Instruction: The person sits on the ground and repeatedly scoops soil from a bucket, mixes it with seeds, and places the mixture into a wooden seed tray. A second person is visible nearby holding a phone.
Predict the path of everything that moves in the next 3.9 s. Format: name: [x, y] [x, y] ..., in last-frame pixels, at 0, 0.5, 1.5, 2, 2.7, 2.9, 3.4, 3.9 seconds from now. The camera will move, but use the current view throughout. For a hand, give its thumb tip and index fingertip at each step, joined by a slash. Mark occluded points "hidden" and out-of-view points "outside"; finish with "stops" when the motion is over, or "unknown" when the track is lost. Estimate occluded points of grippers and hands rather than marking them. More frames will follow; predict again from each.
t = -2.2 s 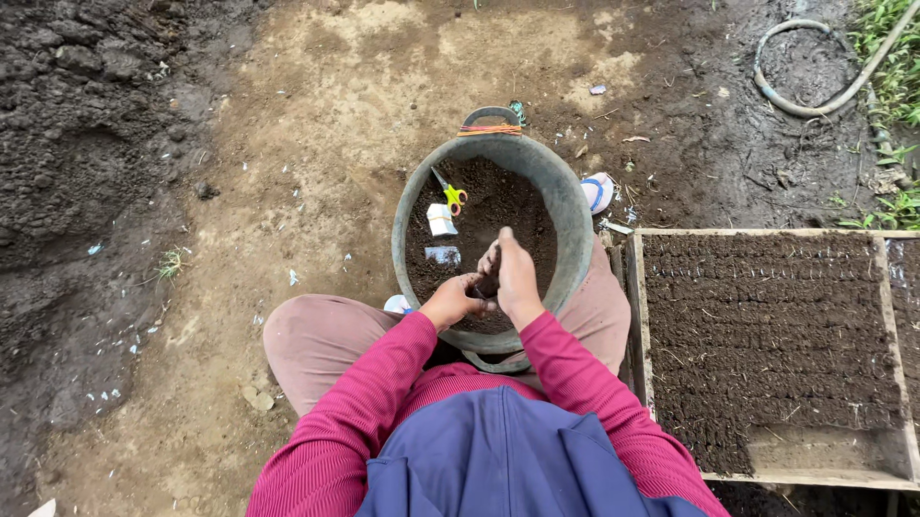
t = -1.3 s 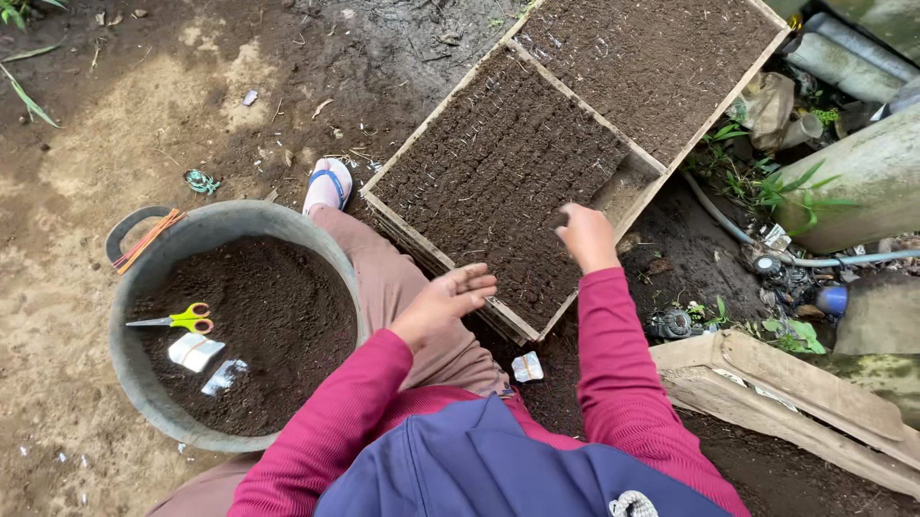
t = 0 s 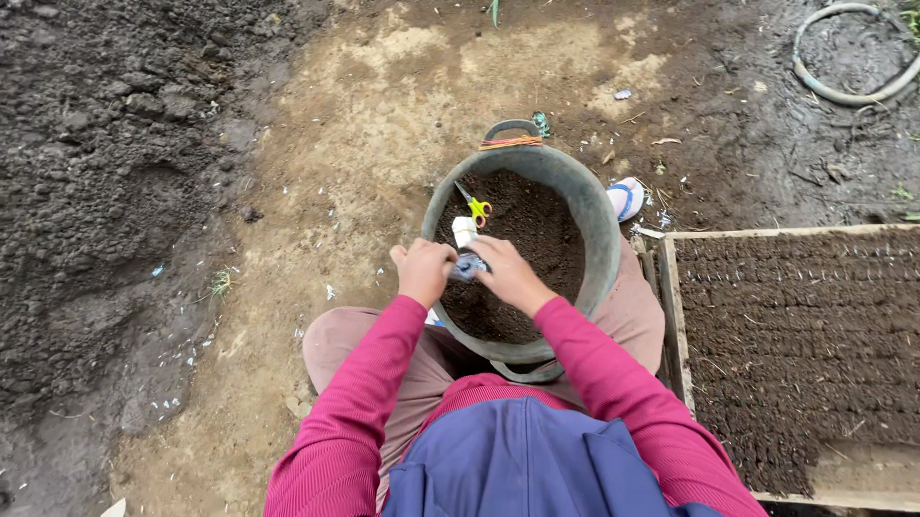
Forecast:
small clear plastic seedling bag: [464, 266] [487, 285] [475, 238] [499, 263] [526, 299] [527, 300] [516, 293] [518, 307]
left hand: [452, 262]/[452, 262] [489, 281]/[481, 284] [467, 245]/[476, 234] [497, 270]/[502, 260] [523, 304]/[529, 298] [524, 306]/[523, 303] [518, 310]/[514, 300] [517, 317]/[516, 304]
right hand: [477, 270]/[473, 250] [498, 291]/[492, 285] [505, 284]/[516, 291] [530, 265]/[552, 259] [542, 246]/[538, 252] [547, 241]/[536, 257] [519, 274]/[509, 273] [521, 312]/[516, 294]

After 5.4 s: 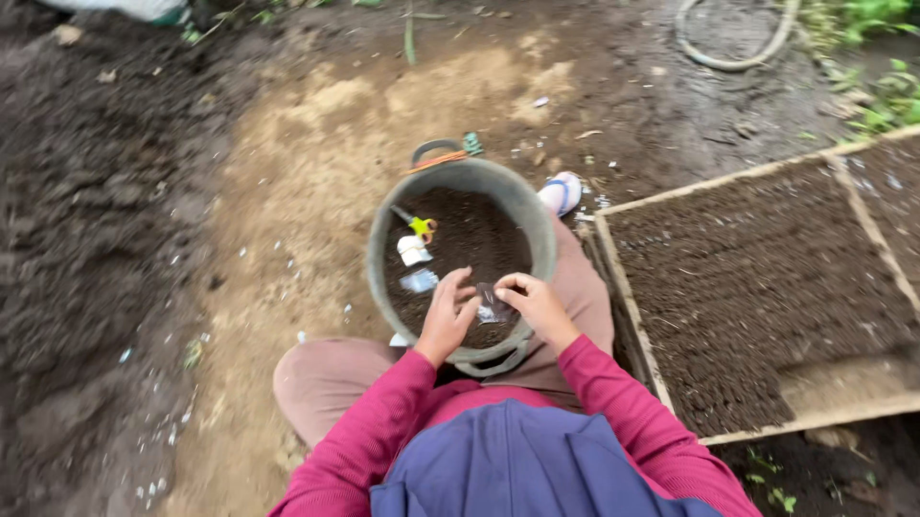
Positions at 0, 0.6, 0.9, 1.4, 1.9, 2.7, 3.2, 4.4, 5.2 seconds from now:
small clear plastic seedling bag: [490, 303] [464, 322] [442, 301] [434, 292] [458, 298] [447, 295] [744, 330] hidden hidden
small clear plastic seedling bag: hidden hidden hidden hidden hidden hidden hidden [388, 269] [425, 308]
left hand: [479, 305]/[478, 274] [458, 318]/[456, 318] [439, 302]/[438, 309] [429, 297]/[435, 290] [456, 308]/[453, 302] [436, 316]/[435, 295] [597, 334]/[609, 332] [380, 273]/[381, 263] [431, 299]/[422, 300]
right hand: [496, 293]/[496, 288] [471, 329]/[467, 321] [443, 309]/[451, 308] [456, 325]/[461, 310] [453, 241]/[447, 258] [448, 307]/[440, 288] [735, 341]/[740, 326] [504, 262]/[491, 241] [441, 306]/[435, 299]

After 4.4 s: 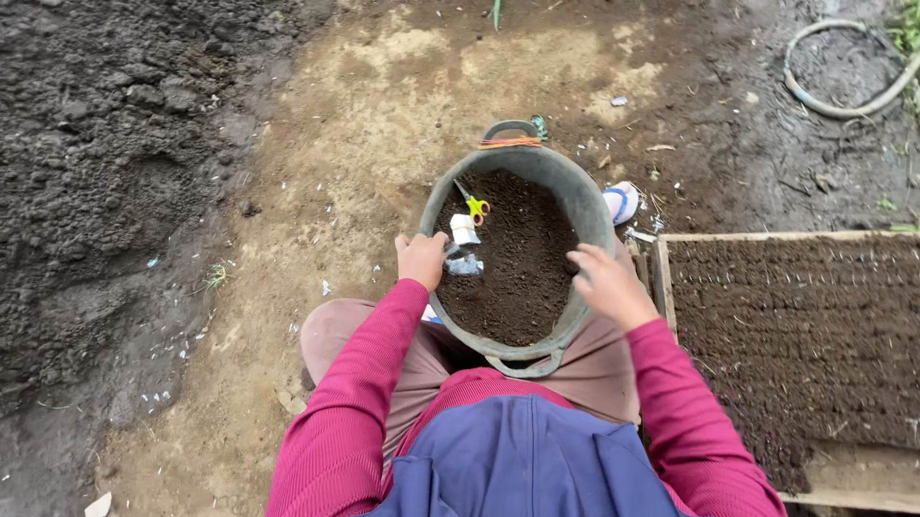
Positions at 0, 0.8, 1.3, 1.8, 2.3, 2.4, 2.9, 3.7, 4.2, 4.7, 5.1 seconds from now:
small clear plastic seedling bag: [450, 251] [482, 300] [479, 290] [509, 311] [513, 304] [510, 301] [502, 306] hidden hidden hidden hidden
small clear plastic seedling bag: hidden hidden hidden hidden hidden hidden hidden hidden [470, 263] [505, 294] [505, 303]
left hand: [441, 253]/[445, 244] [490, 292]/[480, 291] [467, 285]/[474, 288] [505, 311]/[511, 307] [510, 316]/[505, 313] [510, 316]/[507, 312] [492, 316]/[495, 294] [603, 363]/[614, 359] [504, 280]/[498, 275] [499, 291]/[493, 292] [500, 296]/[502, 285]
right hand: [578, 276]/[569, 251] [498, 302]/[493, 294] [501, 301]/[492, 288] [520, 279]/[520, 281] [525, 254]/[507, 278] [511, 261]/[502, 277] [504, 311]/[501, 296] [821, 471]/[825, 462] [621, 289]/[613, 282] [509, 289]/[511, 286] [509, 296]/[512, 299]

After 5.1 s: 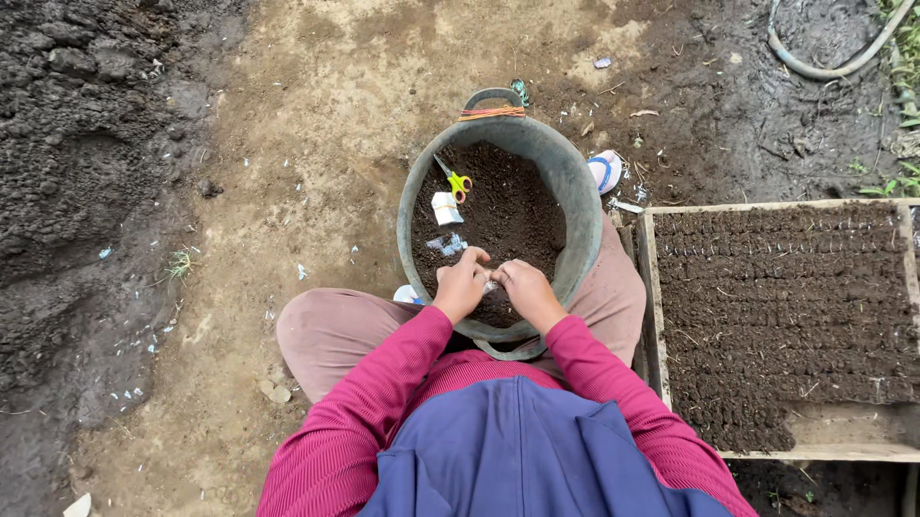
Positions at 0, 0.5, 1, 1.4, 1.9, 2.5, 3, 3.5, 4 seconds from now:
small clear plastic seedling bag: [490, 281] [489, 279] [468, 257] [490, 283] [498, 275] [495, 270] [849, 401] hidden hidden
left hand: [485, 275]/[486, 263] [482, 281]/[480, 287] [459, 258]/[468, 253] [488, 286]/[491, 280] [495, 291]/[490, 285] [475, 281]/[477, 258] [661, 336]/[671, 330] [450, 255]/[459, 245] [420, 227]/[421, 237]
right hand: [495, 274]/[498, 277] [499, 291]/[499, 287] [471, 275]/[484, 261] [502, 242]/[499, 246] [504, 225]/[492, 251] [492, 281]/[492, 259] [822, 404]/[840, 392] [805, 400]/[797, 406] [661, 252]/[672, 223]

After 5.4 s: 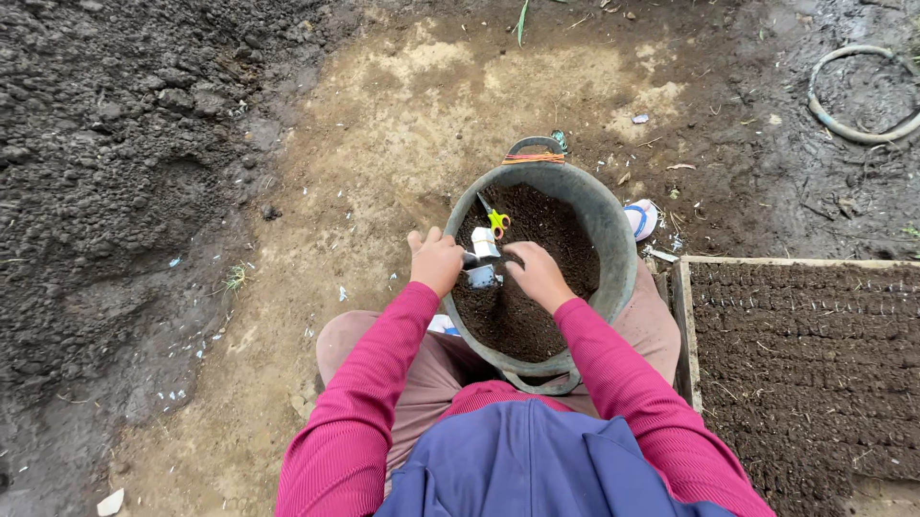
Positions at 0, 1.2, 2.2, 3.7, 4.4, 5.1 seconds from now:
small clear plastic seedling bag: hidden [503, 287] [512, 300] [501, 313] [514, 310] [533, 306]
left hand: [459, 252]/[454, 261] [501, 286]/[499, 278] [506, 303]/[514, 296] [496, 315]/[503, 310] [509, 311]/[516, 305] [530, 320]/[528, 323]
right hand: [507, 266]/[502, 252] [509, 283]/[506, 274] [518, 337]/[529, 327] [586, 241]/[588, 248] [525, 314]/[529, 310] [546, 258]/[531, 283]

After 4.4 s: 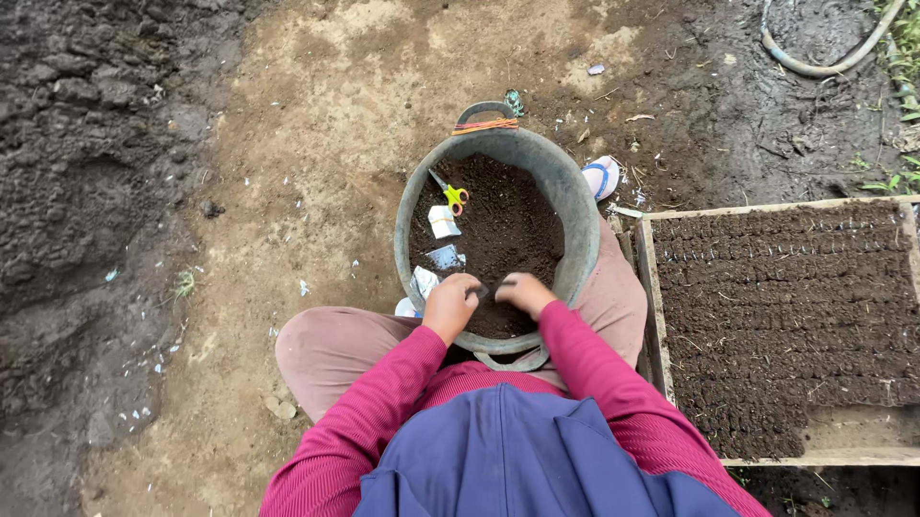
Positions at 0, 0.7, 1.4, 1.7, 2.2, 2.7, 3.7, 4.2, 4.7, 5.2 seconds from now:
small clear plastic seedling bag: [477, 292] [496, 285] [506, 293] [746, 354] hidden hidden hidden hidden hidden hidden
small clear plastic seedling bag: hidden hidden hidden hidden hidden [434, 252] [478, 305] [472, 302] [465, 271] [484, 285]
left hand: [473, 293]/[479, 286] [495, 300]/[493, 303] [502, 304]/[500, 288] [650, 359]/[667, 347] [520, 304]/[525, 295] [421, 266]/[422, 263] [479, 299]/[472, 301] [467, 302]/[466, 306] [455, 273]/[465, 268] [483, 297]/[482, 291]
right hand: [491, 291]/[495, 286] [503, 237]/[490, 265] [516, 302]/[512, 287] [741, 367]/[746, 347] [801, 431]/[809, 417] [700, 319]/[702, 280] [482, 314]/[484, 306] [482, 307]/[488, 304] [468, 289]/[484, 271] [492, 242]/[487, 254]

